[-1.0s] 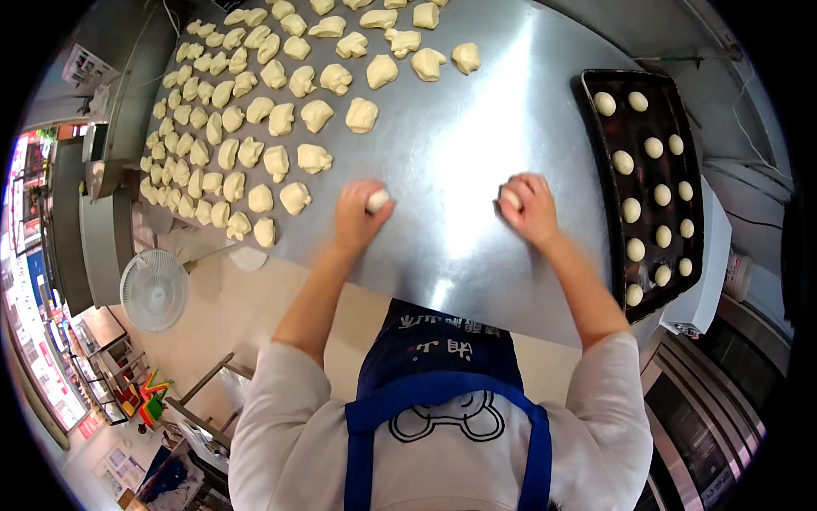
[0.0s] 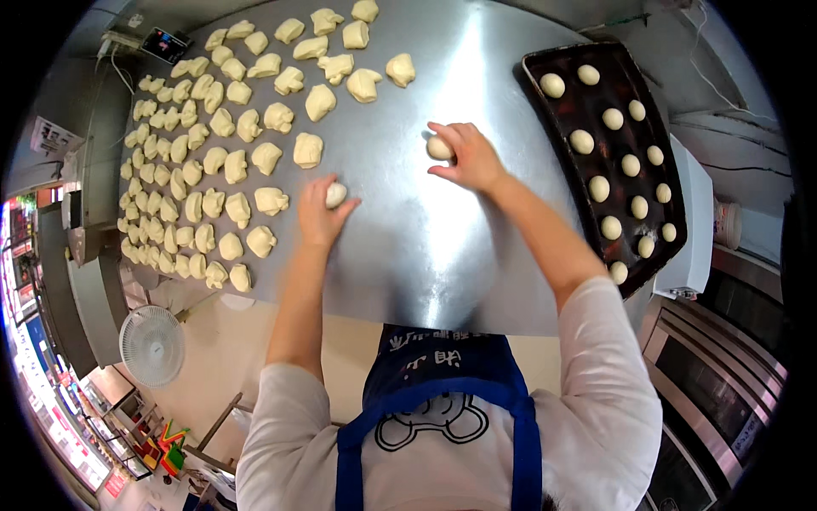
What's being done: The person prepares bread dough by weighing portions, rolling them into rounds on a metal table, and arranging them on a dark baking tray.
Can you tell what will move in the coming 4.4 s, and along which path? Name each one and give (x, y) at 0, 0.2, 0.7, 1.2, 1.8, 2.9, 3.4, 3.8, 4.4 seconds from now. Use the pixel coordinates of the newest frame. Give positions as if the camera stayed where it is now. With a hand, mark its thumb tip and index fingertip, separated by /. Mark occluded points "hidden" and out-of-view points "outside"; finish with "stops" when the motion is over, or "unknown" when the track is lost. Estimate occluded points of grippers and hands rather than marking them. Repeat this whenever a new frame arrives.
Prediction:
round dough ball: (334, 195) (337, 203) (354, 234) (344, 224) (330, 211) (316, 211) stops
round dough ball: (439, 147) (441, 142) hidden hidden (442, 157) (438, 136) (546, 101) (618, 67) (632, 75)
left hand: (350, 195)/(333, 180) (344, 211)/(333, 193) (373, 235)/(361, 229) (372, 229)/(362, 217) (352, 211)/(337, 207) (343, 224)/(303, 197) (437, 223)/(439, 204) (445, 220)/(449, 201) (456, 212)/(456, 193)
right hand: (430, 159)/(432, 132) (438, 152)/(443, 127) (440, 222)/(451, 210) (424, 203)/(436, 191) (438, 169)/(444, 155) (444, 150)/(443, 105) (525, 111)/(537, 94) (603, 67)/(620, 64) (595, 200)/(597, 202)

